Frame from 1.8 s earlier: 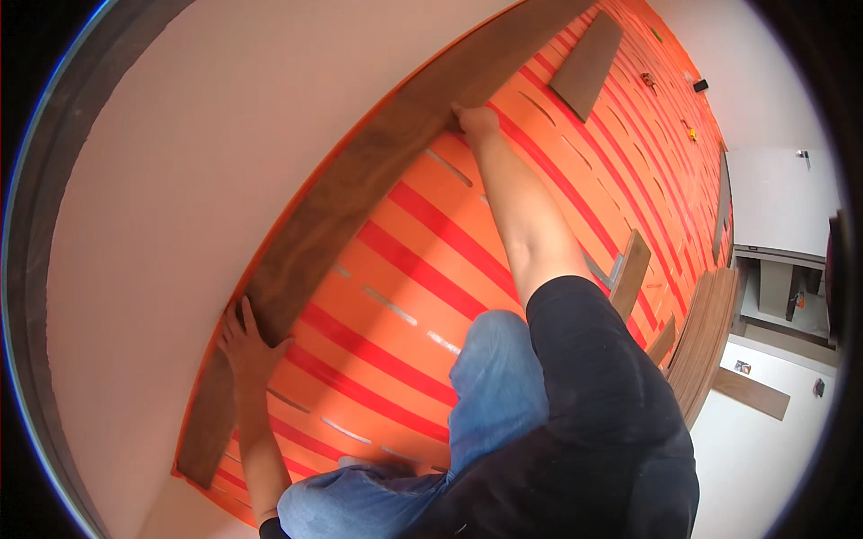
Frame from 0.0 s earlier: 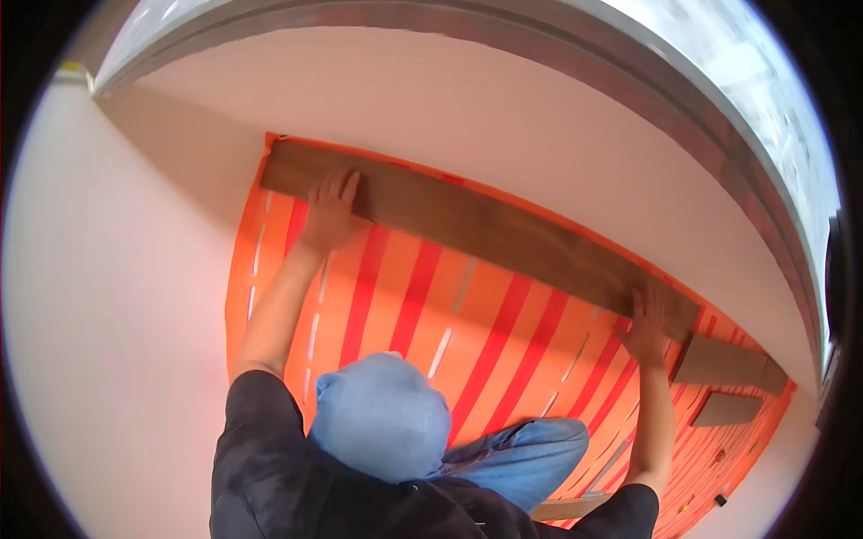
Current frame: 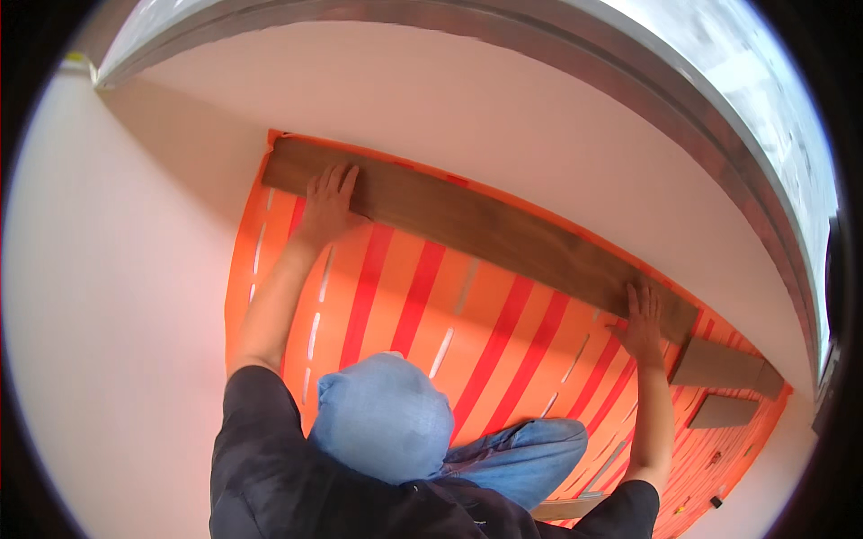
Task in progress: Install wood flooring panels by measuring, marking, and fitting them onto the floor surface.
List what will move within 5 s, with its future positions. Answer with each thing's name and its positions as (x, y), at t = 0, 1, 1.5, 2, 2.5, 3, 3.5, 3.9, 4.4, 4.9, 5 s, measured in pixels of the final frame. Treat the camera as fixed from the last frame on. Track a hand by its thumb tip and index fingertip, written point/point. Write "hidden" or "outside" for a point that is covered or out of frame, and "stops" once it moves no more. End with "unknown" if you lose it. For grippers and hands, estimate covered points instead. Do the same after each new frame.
long brown wood floor plank: (499, 232) (490, 228) (523, 247) (495, 242) (492, 226) (476, 216) (452, 200) stops
left hand: (368, 219)/(362, 168) (383, 227)/(405, 171) (492, 265)/(515, 216) (503, 263)/(515, 212) (330, 174)/(301, 161) (304, 184)/(285, 178) (280, 180)/(284, 187) stops
right hand: (620, 323)/(641, 287) (656, 318)/(679, 321) (672, 386)/(665, 383) (673, 330)/(672, 326) (677, 309)/(676, 307) (456, 265)/(467, 217) (382, 220)/(394, 164) stops

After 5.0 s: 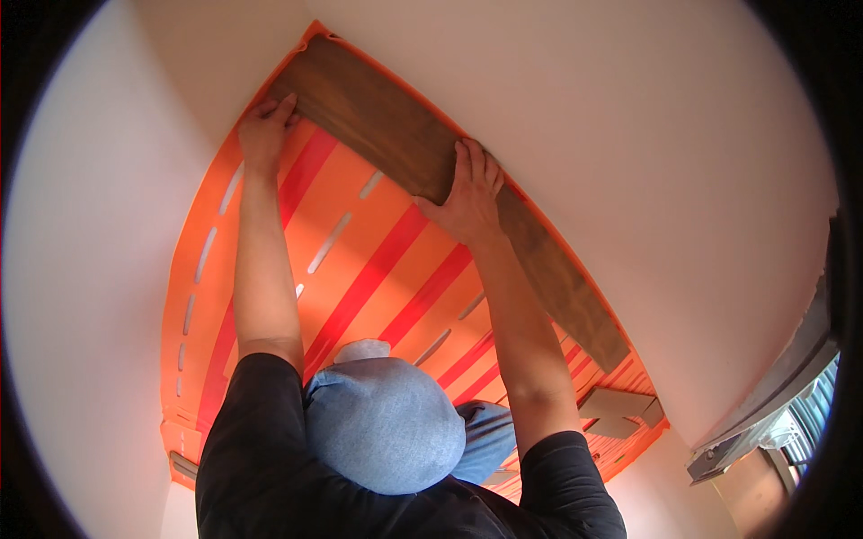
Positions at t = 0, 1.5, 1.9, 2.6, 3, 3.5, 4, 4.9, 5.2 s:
long brown wood floor plank: (441, 166) (529, 159) stops
long light brown wood floor plank: (618, 403) (618, 403) (618, 403) (618, 403) (618, 403) (618, 403) (612, 413) (575, 414) (622, 443)
brown wood floor plank with wavy grain: (456, 468) (456, 468) (456, 468) (456, 468) (456, 468) (456, 468) (456, 468) (456, 468) (447, 445)
left hand: (291, 96)/(289, 104) (338, 183)/(307, 134) (417, 320)/(417, 297) (520, 415)/(513, 409) (543, 474)/(539, 465) (579, 372)/(571, 362) (593, 392)/(589, 388) (596, 452)/(581, 444) (610, 486)/(602, 489)
right hand: (423, 199)/(462, 143) (516, 387)/(543, 384) (487, 446)/(502, 441) (445, 435)/(447, 433) (458, 438)/(453, 433) (490, 462)/(489, 456) (539, 443)/(535, 434) (493, 500)/(489, 491) (405, 459)/(395, 460)

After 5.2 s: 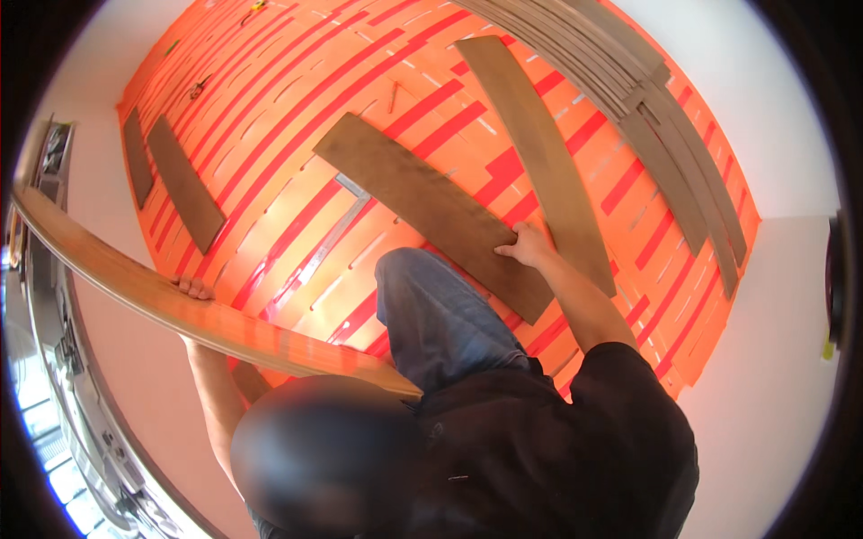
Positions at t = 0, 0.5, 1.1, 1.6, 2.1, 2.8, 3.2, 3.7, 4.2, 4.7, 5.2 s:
long light brown wood floor plank: (189, 317) (184, 314) (186, 307) (155, 285) (143, 246) (252, 201) (398, 157) (525, 165) (451, 88) (448, 80) (454, 43)
brown wood floor plank with wavy grain: (434, 209) (441, 217) (477, 222) (492, 244) (523, 308) (509, 269) stops
left hand: (168, 287)/(177, 280) (179, 305)/(191, 282) (181, 290)/(190, 279) (175, 283)/(186, 277) (175, 261)/(194, 261) (213, 217)/(232, 200) (253, 255)/(264, 239) (257, 307)/(262, 297) (255, 334)/(259, 325) (266, 356)/(273, 350) (280, 296)/(283, 286)
right hand: (500, 249)/(514, 232) (504, 261)/(507, 253) (552, 317)/(556, 310) (562, 340)/(563, 337) (585, 368)/(587, 372) (399, 299)/(409, 269) (491, 191)/(500, 218) (577, 222)/(585, 233) (483, 106)/(499, 119) (465, 104)/(482, 107) (396, 183)/(405, 165)

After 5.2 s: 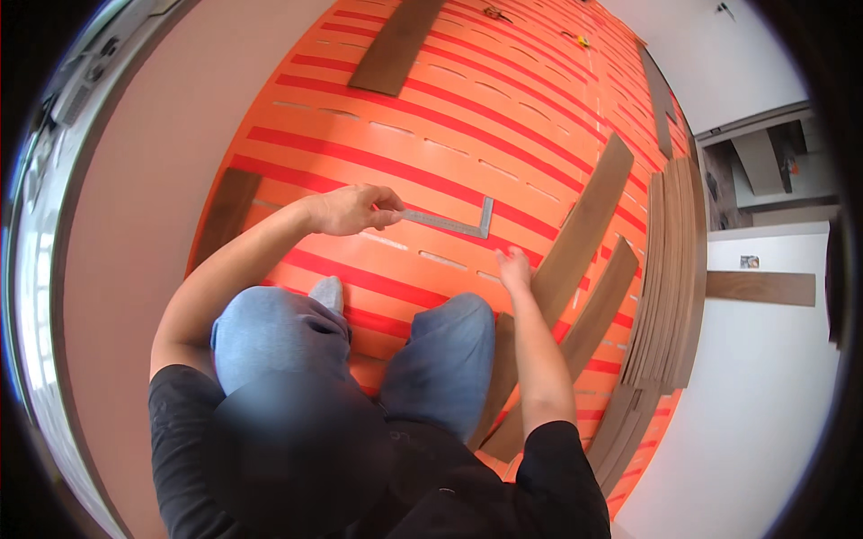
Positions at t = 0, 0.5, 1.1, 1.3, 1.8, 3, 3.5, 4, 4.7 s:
brown wood floor plank with a dark knot: (402, 38) (402, 38) (407, 34) (406, 35) (439, 47) (550, 88) stops
metal L-shaped try square: (452, 225) (434, 211) (473, 81) stops
left hand: (397, 218)/(394, 210) (323, 126)/(312, 115) (317, 103)/(308, 92) (314, 108)/(306, 96) (311, 111)/(305, 96) (357, 41)/(349, 39) outside/(354, 3) outside outside
right hand: (497, 250)/(511, 249) (476, 217)/(487, 212) (404, 78)/(427, 83) (398, 73)/(425, 83) (454, 79)/(451, 94) (460, 60)/(474, 52) (447, 60)/(462, 54) (448, 60)/(463, 55) (471, 55)/(482, 45)

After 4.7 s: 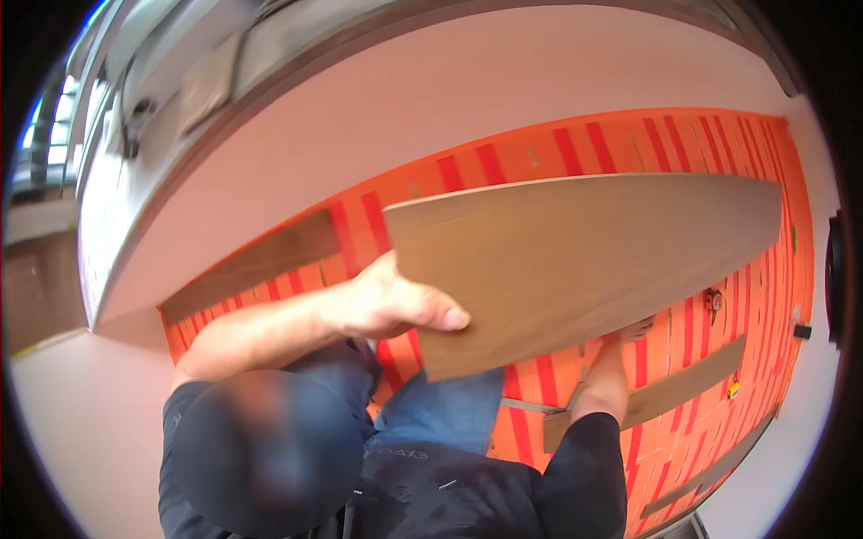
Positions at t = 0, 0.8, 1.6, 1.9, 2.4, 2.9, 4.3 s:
long dark brown wood floor plank: (593, 263) (490, 262) (521, 229) (514, 242) (502, 241) stops
metal L-shaped try square: (529, 406) (529, 406) (529, 406) (529, 406) (529, 406) (529, 406) (536, 377)
left hand: (469, 324)/(501, 258) (372, 286)/(382, 271) (364, 259)/(358, 264) (363, 283)/(356, 287) (342, 302)/(341, 301) (329, 311)/(329, 307) (359, 329)/(362, 321)
right hand: (659, 308)/(677, 313) (560, 276)/(546, 251) (513, 499)/(513, 497) (509, 484)/(508, 483) (504, 473)/(513, 473) (494, 486)/(496, 484) (553, 382)/(565, 371)

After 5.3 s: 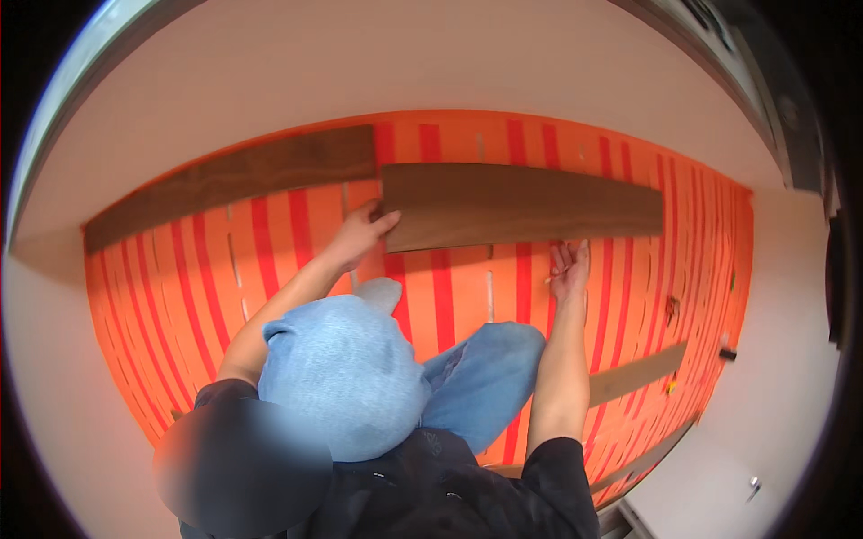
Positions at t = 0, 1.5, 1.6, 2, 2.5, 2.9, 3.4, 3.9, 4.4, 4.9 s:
long dark brown wood floor plank: (529, 203) (529, 201) (538, 214) (415, 128) (93, 403) (154, 455) (172, 449) (182, 461) stops
long tan wood floor plank: (499, 529) (499, 529) (499, 529) (499, 529) (499, 529) (499, 529) (499, 529) (499, 529) (499, 529) (299, 488)
red pencil: (557, 275) (566, 257) (584, 282) (570, 329) (188, 316) (321, 263) (362, 253) (395, 245) (421, 239) (422, 248)
left hand: (394, 215)/(390, 206) (400, 207)/(395, 212) (394, 214)/(385, 209) (281, 302)/(340, 260) (133, 502)/(109, 465) (178, 459)/(173, 450) (191, 461)/(191, 454) (209, 459)/(214, 455) (296, 440)/(298, 456) (309, 451)/(303, 465)
right hand: (578, 244)/(566, 243) (592, 235)/(584, 225) (610, 258)/(601, 244) (585, 311)/(589, 249) unknown

